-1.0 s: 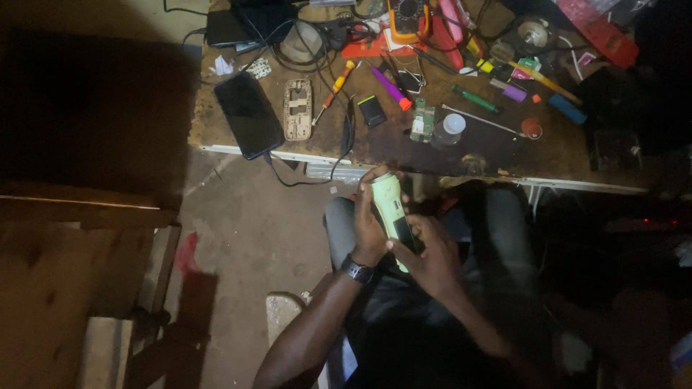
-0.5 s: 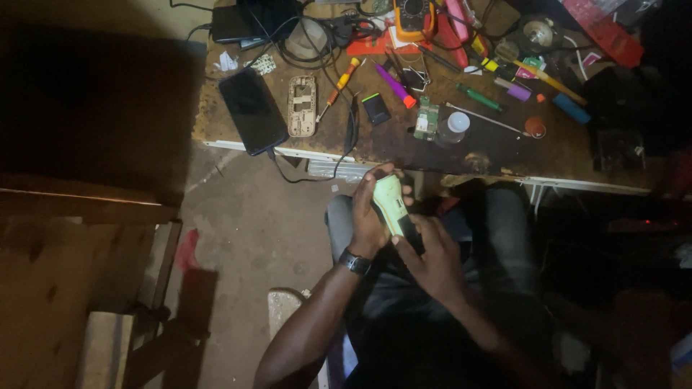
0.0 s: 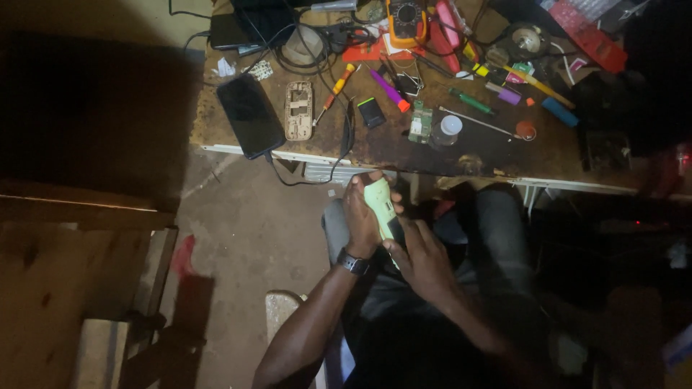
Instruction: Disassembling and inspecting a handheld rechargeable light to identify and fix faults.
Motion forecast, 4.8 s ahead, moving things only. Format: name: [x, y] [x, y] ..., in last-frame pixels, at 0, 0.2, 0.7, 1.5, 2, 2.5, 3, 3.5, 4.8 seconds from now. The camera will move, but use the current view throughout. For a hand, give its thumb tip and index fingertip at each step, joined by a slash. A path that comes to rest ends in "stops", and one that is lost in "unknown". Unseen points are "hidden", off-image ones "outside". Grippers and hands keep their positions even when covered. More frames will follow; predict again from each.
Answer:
light green rechargeable flashlight: [386, 219] [386, 218] [386, 219] [390, 220] [393, 220] [394, 221] [392, 221] [396, 221] [402, 219]
left hand: [355, 179]/[379, 179] [352, 177]/[375, 175] [350, 176]/[370, 179] [347, 183]/[366, 177] [349, 183]/[365, 177] [347, 184]/[369, 177] [347, 184]/[372, 173] [354, 182]/[374, 173] [380, 185]/[377, 173]
right hand: [386, 244]/[396, 220] [389, 243]/[397, 219] [393, 239]/[403, 217] [412, 229]/[408, 216] [419, 227]/[410, 218] [418, 229]/[412, 219] [417, 233]/[411, 221] [416, 230]/[410, 220] [427, 227]/[424, 209]

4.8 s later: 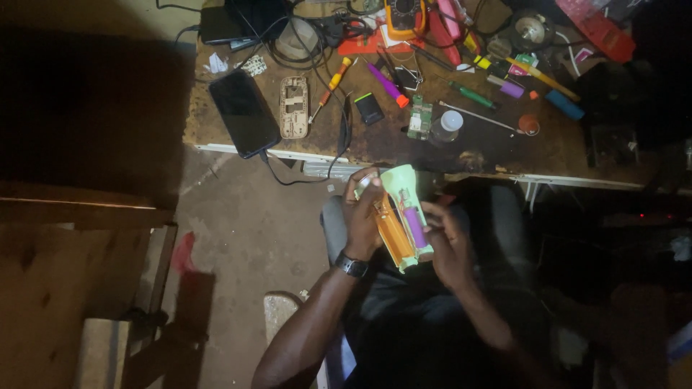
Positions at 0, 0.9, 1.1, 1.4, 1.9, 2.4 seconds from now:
left hand: [378, 183]/[375, 171] [386, 184]/[373, 178] [385, 183]/[370, 177] [390, 183]/[374, 178] [401, 184]/[385, 175] [408, 186]/[394, 167]
right hand: [426, 226]/[422, 207] [406, 226]/[416, 218] [403, 225]/[418, 222] [407, 223]/[420, 217] [421, 222]/[430, 214] [420, 223]/[429, 217]

